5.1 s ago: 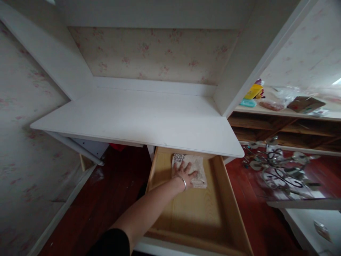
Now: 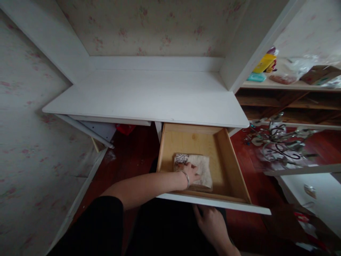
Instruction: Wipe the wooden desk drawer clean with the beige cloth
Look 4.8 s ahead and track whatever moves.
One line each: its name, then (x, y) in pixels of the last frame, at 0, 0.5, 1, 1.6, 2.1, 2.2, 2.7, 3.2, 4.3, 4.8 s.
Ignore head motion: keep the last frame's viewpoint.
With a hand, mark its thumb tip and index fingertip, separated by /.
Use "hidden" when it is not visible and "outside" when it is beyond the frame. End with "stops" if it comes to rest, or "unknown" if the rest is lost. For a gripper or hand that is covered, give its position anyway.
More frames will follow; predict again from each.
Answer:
beige cloth with patterned corner: (193, 171) (179, 145) (194, 143) (210, 160) (187, 171) (180, 170) (179, 142) (200, 144) (185, 170) (179, 150)
left hand: (191, 181)/(198, 178) (175, 155)/(183, 148) (192, 157)/(199, 146) (207, 174)/(217, 166) (183, 183)/(190, 178) (176, 179)/(183, 176) (174, 152)/(183, 144) (199, 157)/(207, 147) (182, 179)/(188, 177) (173, 159)/(182, 153)

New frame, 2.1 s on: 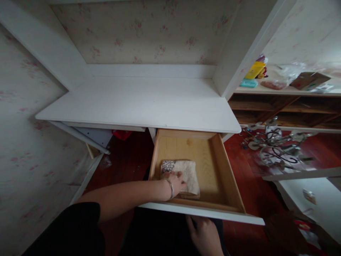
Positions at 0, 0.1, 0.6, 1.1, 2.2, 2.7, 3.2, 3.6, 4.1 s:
beige cloth with patterned corner: (180, 178) (173, 177) (173, 148) (195, 149) (178, 177) (173, 156) (180, 149) (199, 150) (204, 174)
left hand: (177, 191)/(184, 185) (169, 187)/(176, 183) (168, 159)/(177, 150) (193, 163)/(202, 152) (175, 186)/(181, 184) (167, 165)/(176, 159) (177, 161)/(186, 151) (199, 161)/(207, 152) (202, 189)/(210, 181)

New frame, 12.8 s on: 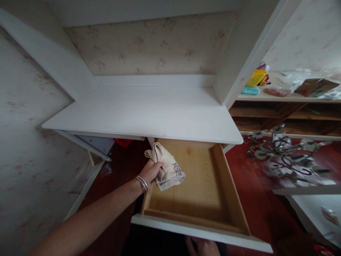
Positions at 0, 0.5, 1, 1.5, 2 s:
beige cloth with patterned corner: (167, 167) (177, 151) (202, 153) (219, 170) (216, 216)
left hand: (163, 163)/(165, 159) (183, 149)/(180, 147) (211, 159)/(209, 153) (219, 179)/(222, 172) (199, 222)/(207, 219)

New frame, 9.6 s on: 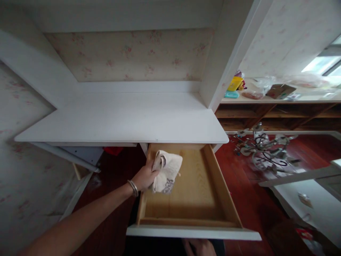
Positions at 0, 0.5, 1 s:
beige cloth with patterned corner: (166, 171) (166, 158) hidden
left hand: (158, 172)/(161, 161) (169, 155)/(167, 150) unknown

